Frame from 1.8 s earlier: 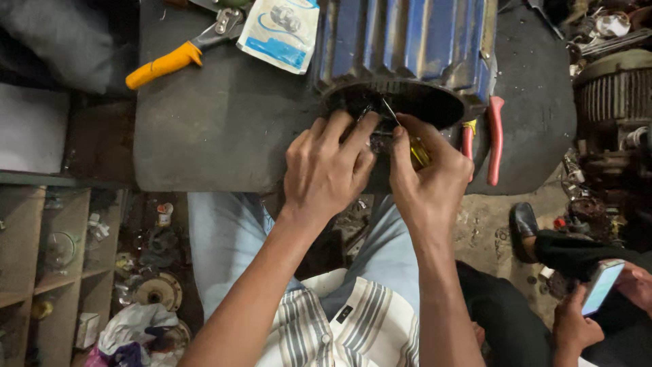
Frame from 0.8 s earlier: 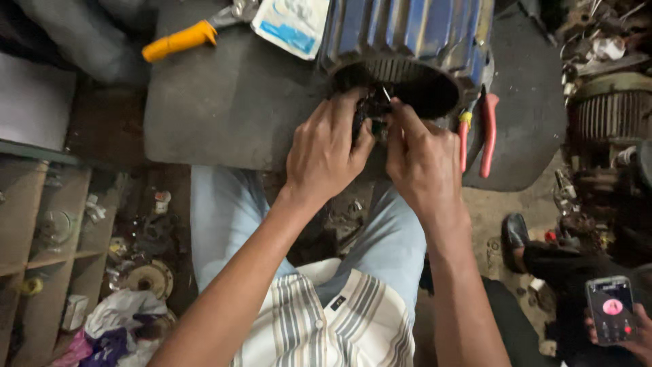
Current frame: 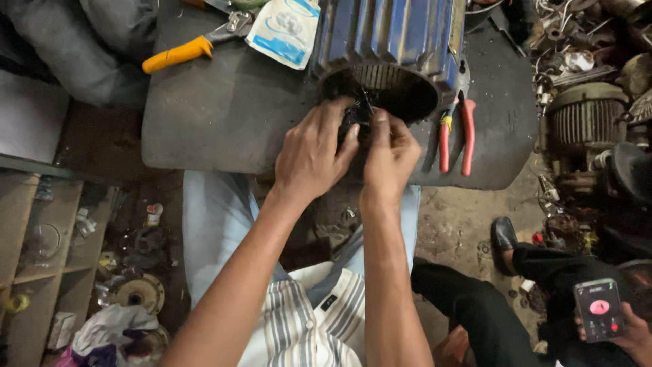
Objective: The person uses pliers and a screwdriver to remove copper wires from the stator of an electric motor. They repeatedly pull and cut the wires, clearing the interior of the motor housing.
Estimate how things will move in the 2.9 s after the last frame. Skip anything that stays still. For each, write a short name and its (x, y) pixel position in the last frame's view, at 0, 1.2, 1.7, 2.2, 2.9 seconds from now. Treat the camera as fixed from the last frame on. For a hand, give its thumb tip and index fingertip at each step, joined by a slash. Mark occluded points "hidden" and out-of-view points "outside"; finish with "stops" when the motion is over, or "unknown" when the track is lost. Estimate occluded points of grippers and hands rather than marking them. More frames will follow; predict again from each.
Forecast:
small yellow-handled screwdriver: (370, 108) (372, 87) (360, 169) (350, 99) (331, 112)
red-handled pliers: (458, 120) (458, 120) (458, 120) (459, 109) (377, 166)
left hand: (356, 125)/(345, 97) (350, 129)/(346, 98) (349, 166)/(359, 151) (371, 109)/(341, 104) (347, 98)/(344, 92)
right hand: (383, 106)/(373, 104) (387, 94)/(375, 93) (370, 185)/(372, 170) (437, 144)/(473, 127) (391, 196)/(377, 173)

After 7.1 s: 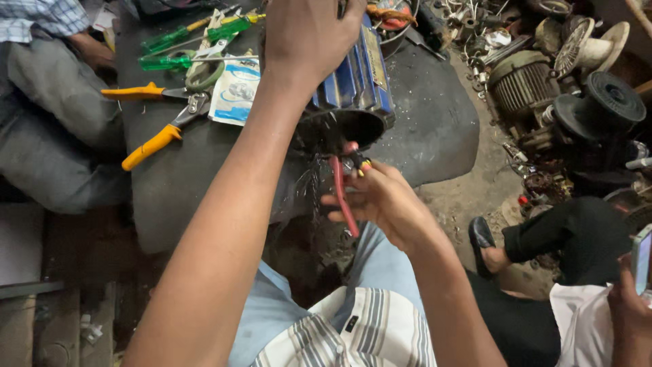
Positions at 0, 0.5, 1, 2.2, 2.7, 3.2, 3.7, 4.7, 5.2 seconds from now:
small yellow-handled screwdriver: (341, 9) hidden hidden outside stops
red-handled pliers: (344, 171) (346, 160) (342, 157) (346, 155) (339, 155) (345, 162) (343, 155) (351, 173) (347, 168)
right hand: (360, 166)/(343, 165) (365, 166)/(332, 155) (348, 164)/(337, 160) (363, 154)/(345, 156) (344, 178)/(352, 161) (364, 159)/(346, 165) (361, 155)/(344, 161) (368, 172)/(348, 180) (368, 166)/(345, 172)

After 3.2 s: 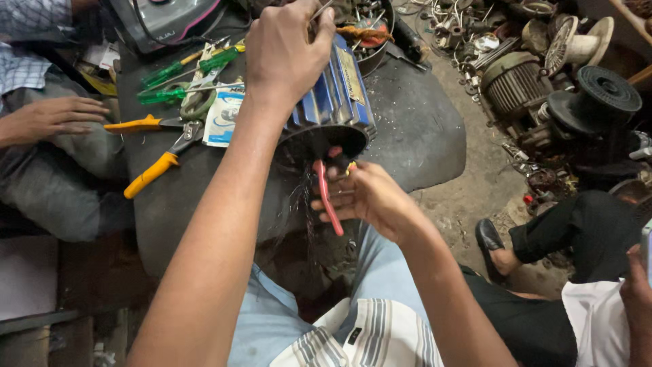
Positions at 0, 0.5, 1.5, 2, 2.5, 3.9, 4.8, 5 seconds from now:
red-handled pliers: (330, 173) (329, 166) (337, 183) (332, 179) (326, 179) (343, 198) (326, 174) (331, 188)
right hand: (348, 169)/(332, 175) (346, 165)/(331, 172) (353, 181)/(336, 190) (352, 176)/(331, 182) (344, 183)/(315, 177) (355, 202)/(342, 203) (336, 180)/(324, 176) (345, 210)/(342, 209)

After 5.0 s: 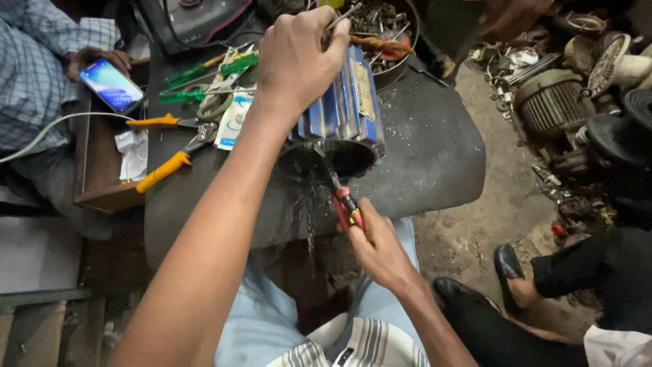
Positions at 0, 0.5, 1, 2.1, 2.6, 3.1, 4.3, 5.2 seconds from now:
small yellow-handled screwdriver: (332, 25) (335, 31) (333, 28) (333, 28) hidden hidden hidden (239, 354)
red-handled pliers: (341, 198) (338, 190) (332, 194) (339, 205) (344, 201) (348, 224) (396, 151) (383, 159)
white phone charger with cable: (100, 159) (100, 159) (100, 159) (100, 159) (100, 159) (103, 306) (145, 322) (260, 335)
left hand: (345, 18)/(334, 24) (346, 26)/(334, 38) (344, 24)/(335, 28) (342, 23)/(333, 30) (312, 34)/(314, 45) (111, 346)/(87, 328) (160, 340)/(128, 315) (277, 352)/(246, 316)
right hand: (354, 222)/(351, 220) (349, 215)/(339, 213) (343, 221)/(333, 213) (360, 224)/(339, 211) (352, 225)/(343, 208) (361, 253)/(362, 233) (385, 161)/(402, 146) (293, 346)/(271, 308)

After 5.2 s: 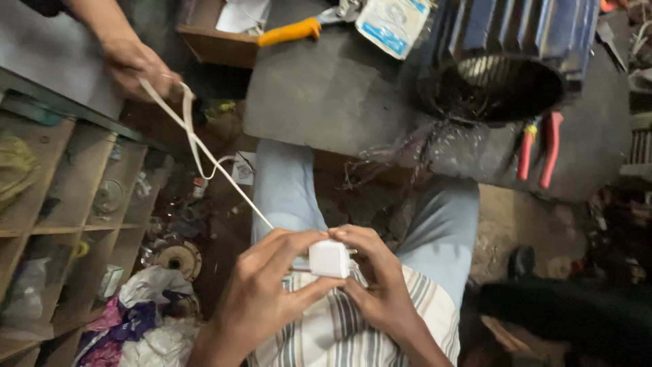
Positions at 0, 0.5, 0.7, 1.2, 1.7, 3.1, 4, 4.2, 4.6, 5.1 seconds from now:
small yellow-handled screwdriver: (301, 267) (309, 262) (318, 259) (338, 253) (352, 249) (435, 238) (473, 256) (473, 254) (474, 250) (473, 241)
white phone charger with cable: (329, 259) (353, 248) (352, 248) (431, 217) (437, 216) (492, 189) stops
bunch of dark copper wire strands: (392, 155) (392, 155) (392, 155) (392, 155) (392, 155) (392, 155) (442, 122) (455, 114) (453, 124) (431, 108)
left hand: (339, 282)/(322, 234) (314, 252)/(319, 235) (312, 245)/(315, 234) (382, 238)/(394, 223) (338, 245)/(346, 233) (395, 251)/(409, 239) (533, 80)/(499, 67) (488, 108)/(468, 106) (467, 173)/(437, 166) (352, 88)/(372, 127)
right hand: (338, 279)/(337, 234) (345, 268)/(364, 234) (349, 268)/(364, 236) (445, 223)/(427, 206) (437, 212)/(434, 207) (449, 252)/(457, 227) (465, 267)/(466, 253) (467, 267)/(468, 252) (466, 260)/(464, 246) (464, 252)/(462, 238)

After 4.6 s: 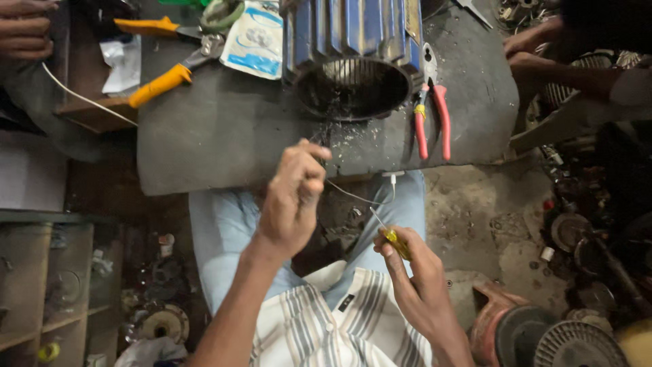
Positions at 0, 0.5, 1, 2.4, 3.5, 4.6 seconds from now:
small yellow-handled screwdriver: (390, 236) (389, 228) (393, 225) (398, 251) (385, 127) (247, 95)
red-handled pliers: (432, 102) (432, 102) (432, 102) (432, 102) (432, 102) (399, 211)
bunch of dark copper wire strands: (324, 138) (297, 132) (300, 160) (296, 156) (289, 164) (289, 164)
left hand: (319, 184)/(315, 180) (197, 148)/(240, 168) (288, 172)/(275, 163) (280, 148)/(302, 156) (277, 146)/(267, 123) (257, 83)/(254, 87)
right hand: (386, 248)/(382, 235) (383, 240)/(380, 228) (376, 229)/(379, 225) (382, 249)/(373, 249) (361, 112)/(367, 126) (412, 247)/(403, 192)

